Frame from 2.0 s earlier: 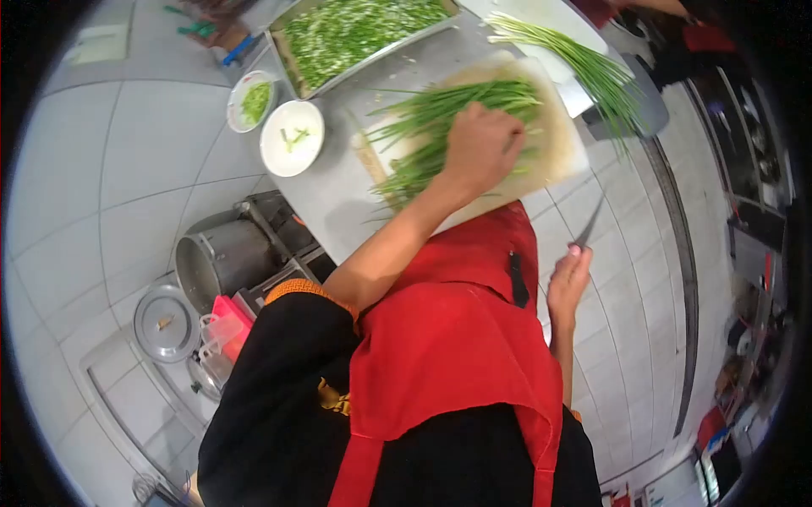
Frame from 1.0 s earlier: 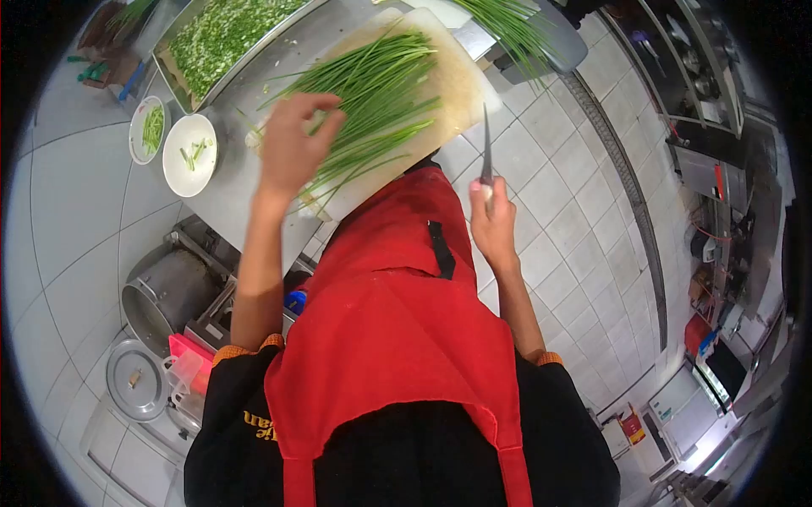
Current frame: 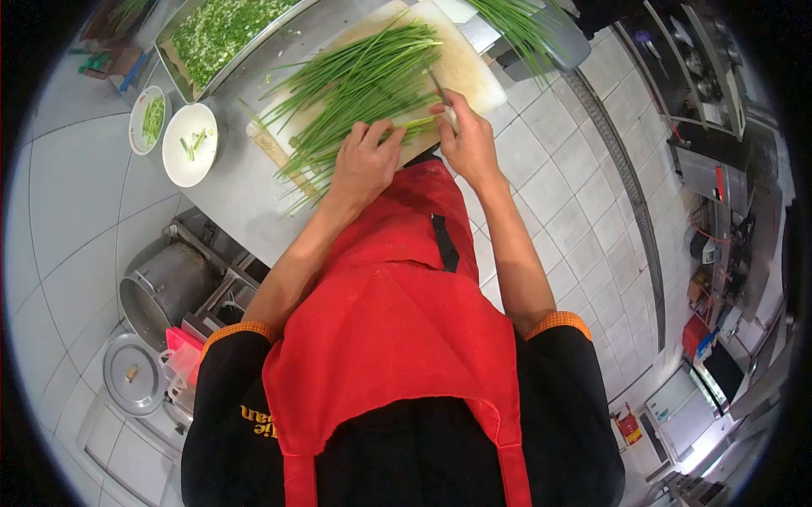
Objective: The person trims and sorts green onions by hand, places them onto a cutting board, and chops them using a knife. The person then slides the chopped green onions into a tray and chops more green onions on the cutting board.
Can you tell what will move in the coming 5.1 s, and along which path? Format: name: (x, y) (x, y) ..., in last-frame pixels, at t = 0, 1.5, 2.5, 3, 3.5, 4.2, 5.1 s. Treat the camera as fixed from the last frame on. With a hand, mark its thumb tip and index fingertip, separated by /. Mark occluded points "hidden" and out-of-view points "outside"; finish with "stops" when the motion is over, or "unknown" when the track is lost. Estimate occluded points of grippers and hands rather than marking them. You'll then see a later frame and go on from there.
white-handled knife: (445, 101) (542, 67) (510, 83) (547, 84) (514, 79) (503, 72) (495, 47)
few green onion stalks: (412, 127) (465, 112) (456, 115) (402, 121) (409, 120) (407, 124) (407, 96)
left hand: (396, 149)/(404, 130) (434, 98)/(430, 80) (450, 113)/(440, 114) (428, 98)/(428, 109) (428, 95)/(433, 108) (423, 90)/(429, 97) (417, 54)/(432, 62)
right hand: (444, 118)/(445, 93) (514, 100)/(520, 61) (473, 122)/(494, 74) (505, 104)/(519, 70) (462, 85)/(487, 61) (446, 83)/(482, 59) (436, 48)/(471, 35)

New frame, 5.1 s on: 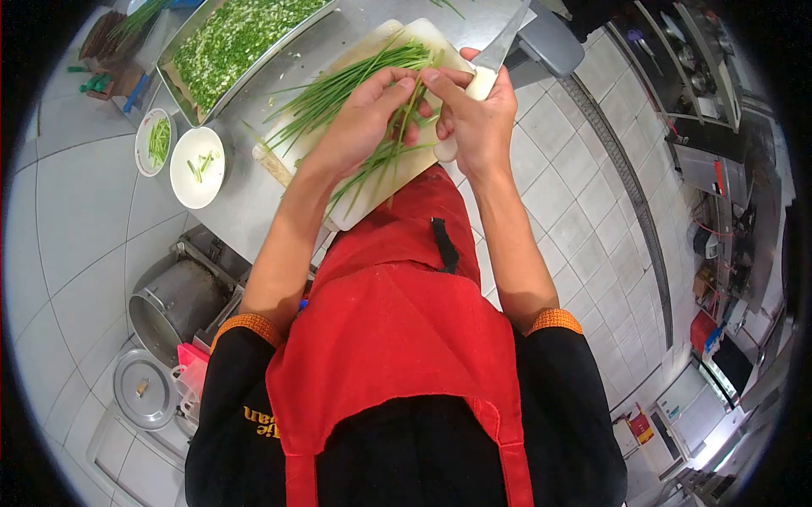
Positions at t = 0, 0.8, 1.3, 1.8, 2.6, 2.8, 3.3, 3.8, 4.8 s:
white-handled knife: (487, 68) (531, 109) (588, 148) (465, 54) (397, 13) stops
few green onion stalks: (406, 120) (367, 101) hidden hidden hidden hidden hidden hidden hidden
left hand: (414, 80)/(428, 86) (386, 102)/(392, 115) (395, 98)/(395, 89) (400, 151)/(393, 131) (377, 178)/(377, 170) (383, 178)/(382, 172) (263, 168)/(265, 169) (251, 141)/(251, 147) (387, 155)/(377, 152)
right hand: (431, 73)/(464, 57) (505, 110)/(518, 86) (573, 150)/(584, 151) (471, 70)/(475, 47) (452, 95)/(452, 87) (457, 99)/(458, 95) (461, 100)/(455, 95) (469, 60)/(462, 53) (344, 104)/(336, 67)

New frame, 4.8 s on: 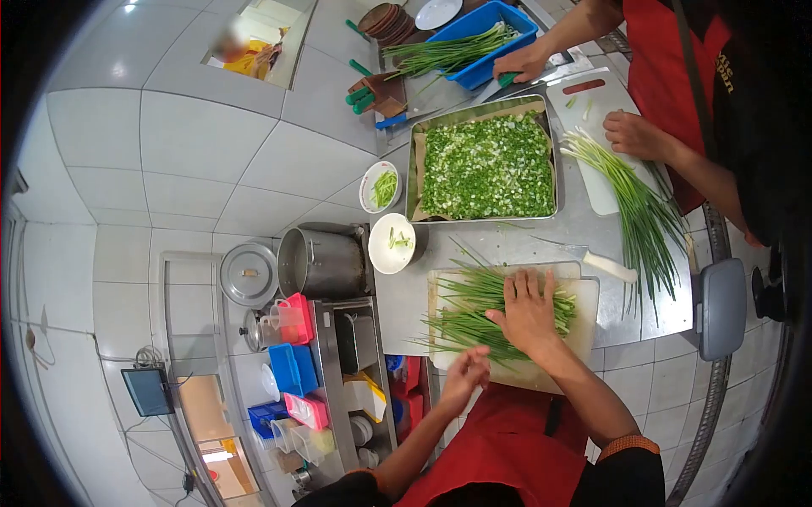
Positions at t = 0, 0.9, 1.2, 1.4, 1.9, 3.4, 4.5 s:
bunch of green onions: (497, 311) (495, 321) (490, 326) (491, 326) (488, 320) (503, 312) (474, 324)
left hand: (482, 362)/(485, 350) (480, 352)/(495, 345) (484, 349)/(498, 339) (480, 351)/(495, 341) (482, 360)/(492, 350) (499, 347)/(501, 343) (481, 330)/(491, 312)
right hand: (488, 311)/(510, 276) (507, 335)/(501, 306) (503, 342)/(498, 315) (505, 341)/(497, 314) (506, 334)/(494, 313) (502, 335)/(495, 320) (484, 353)/(477, 315)

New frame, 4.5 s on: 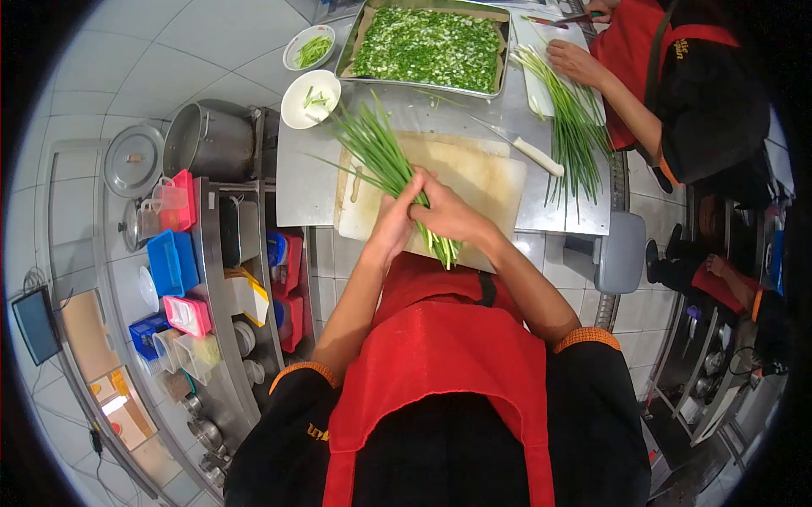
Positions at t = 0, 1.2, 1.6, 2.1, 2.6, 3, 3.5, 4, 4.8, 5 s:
bunch of green onions: (400, 180) (383, 147) (370, 151) (351, 160) (327, 175) (325, 151) (396, 171) (372, 146) (445, 131) (439, 127)
left hand: (417, 177)/(422, 168) (407, 136)/(395, 133) (384, 131)/(373, 128) (350, 135)/(345, 134) (316, 149)/(318, 162) (349, 136)/(338, 131) (440, 172)/(412, 140) (397, 133)/(387, 125) (416, 158)/(407, 169) (423, 166)/(411, 173)
right hand: (414, 207)/(407, 167) (478, 183)/(480, 155) (488, 190)/(488, 186) (468, 231)/(467, 225) (480, 188)/(473, 175) (398, 185)/(397, 129) (414, 198)/(417, 159) (411, 192)/(413, 174) (431, 173)/(434, 173) (428, 174)/(433, 174)

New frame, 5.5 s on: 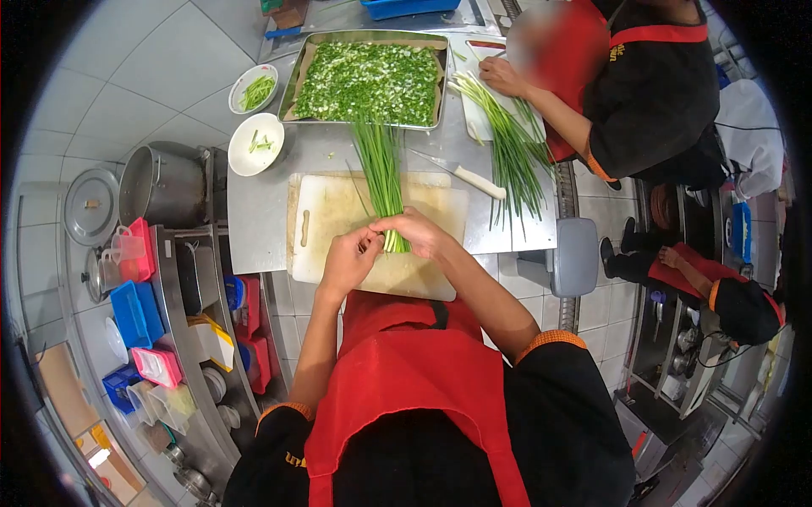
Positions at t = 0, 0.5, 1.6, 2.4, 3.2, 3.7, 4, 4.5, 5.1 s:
bunch of green onions: (383, 188) (338, 202) (346, 209) (321, 232) (345, 225) (353, 225) (351, 228) stops
left hand: (380, 239)/(379, 245) (349, 219)/(385, 213) (385, 210)/(361, 186) (284, 204)/(294, 222) (378, 241)/(376, 232) (388, 243)/(377, 232) (386, 250)/(377, 235) (374, 240)/(376, 233) (382, 251)/(381, 239)
right hand: (374, 225)/(371, 228) (353, 263)/(354, 235) (377, 250)/(383, 228) (382, 246)/(382, 237) (389, 246)/(403, 241) (433, 213)/(435, 200) (403, 250)/(403, 211) (397, 246)/(393, 223) (404, 243)/(393, 226)

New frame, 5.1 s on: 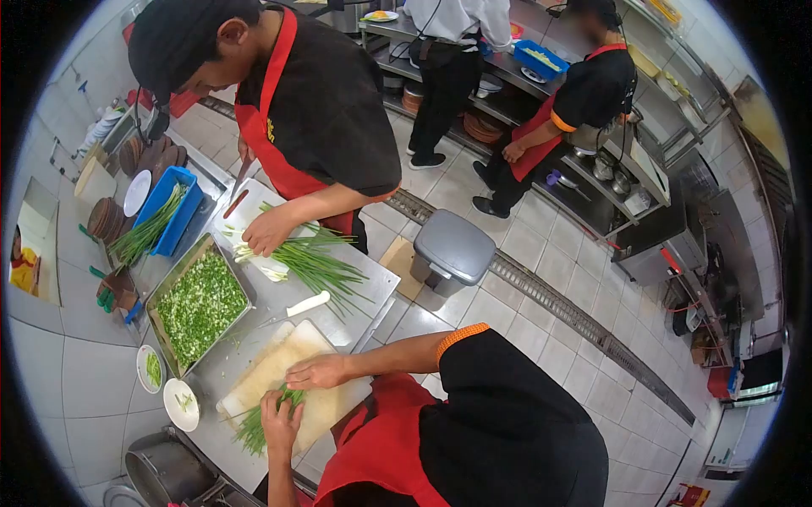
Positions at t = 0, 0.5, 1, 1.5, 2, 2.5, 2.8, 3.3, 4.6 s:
white-handled knife: (292, 311) (292, 311) (292, 311) (292, 311) (292, 311) (294, 308) (290, 314) (322, 386) (316, 383)
left hand: (299, 406)/(289, 401) (304, 398)/(296, 394) (305, 391)/(300, 384) (308, 391)/(300, 389) (308, 393)/(301, 390) (302, 392)/(298, 389) (302, 392)/(300, 386) stops
right hand: (306, 389)/(288, 386) (309, 390)/(292, 384) (301, 391)/(293, 388) (327, 383)/(304, 359) (317, 382)/(290, 362) (301, 310)/(297, 309) (305, 324)/(299, 316) (332, 395)/(341, 393) (333, 395)/(338, 390)

